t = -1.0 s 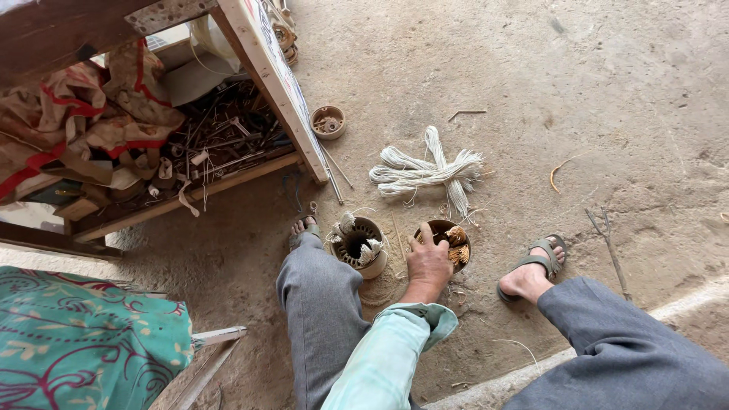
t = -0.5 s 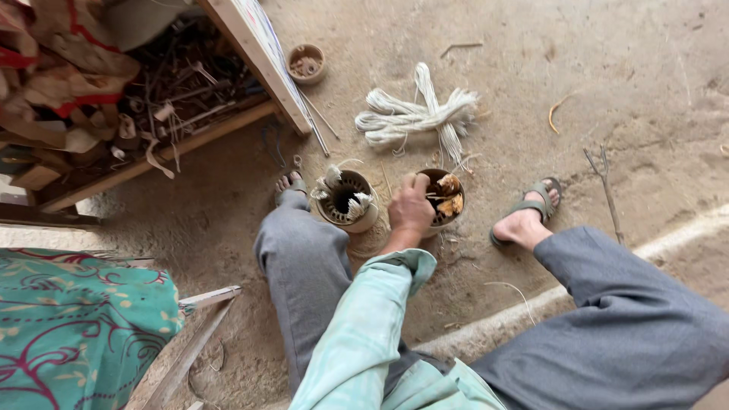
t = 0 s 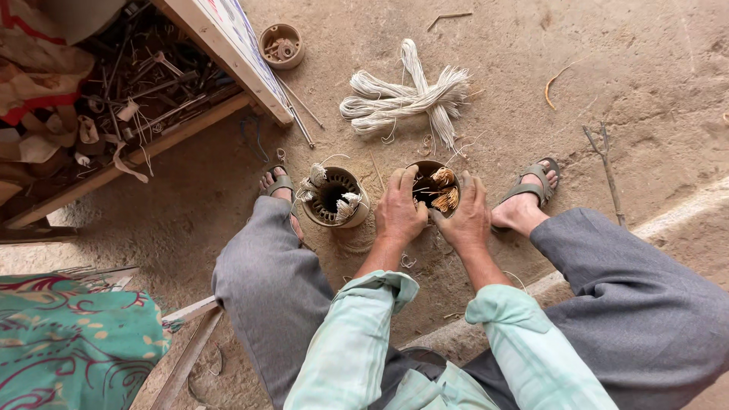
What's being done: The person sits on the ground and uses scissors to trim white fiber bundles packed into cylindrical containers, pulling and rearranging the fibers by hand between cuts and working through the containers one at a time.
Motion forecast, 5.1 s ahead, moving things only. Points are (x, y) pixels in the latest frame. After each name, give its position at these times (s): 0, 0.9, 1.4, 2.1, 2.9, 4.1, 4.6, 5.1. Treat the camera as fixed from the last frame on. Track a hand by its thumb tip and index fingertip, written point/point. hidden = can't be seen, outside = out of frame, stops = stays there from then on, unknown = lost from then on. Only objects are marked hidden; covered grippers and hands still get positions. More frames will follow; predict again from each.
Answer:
left hand: (419, 202)/(412, 166) (419, 202)/(420, 167) (425, 209)/(412, 171) (415, 212)/(405, 174) (412, 213)/(405, 174) (414, 218)/(382, 187) (410, 228)/(381, 203) (416, 224)/(390, 195)
right hand: (429, 211)/(468, 172) (427, 198)/(458, 170) (433, 195)/(456, 171) (418, 196)/(449, 168) (450, 192)/(450, 169) (473, 207)/(495, 188) (465, 214)/(483, 199) (455, 225)/(470, 210)

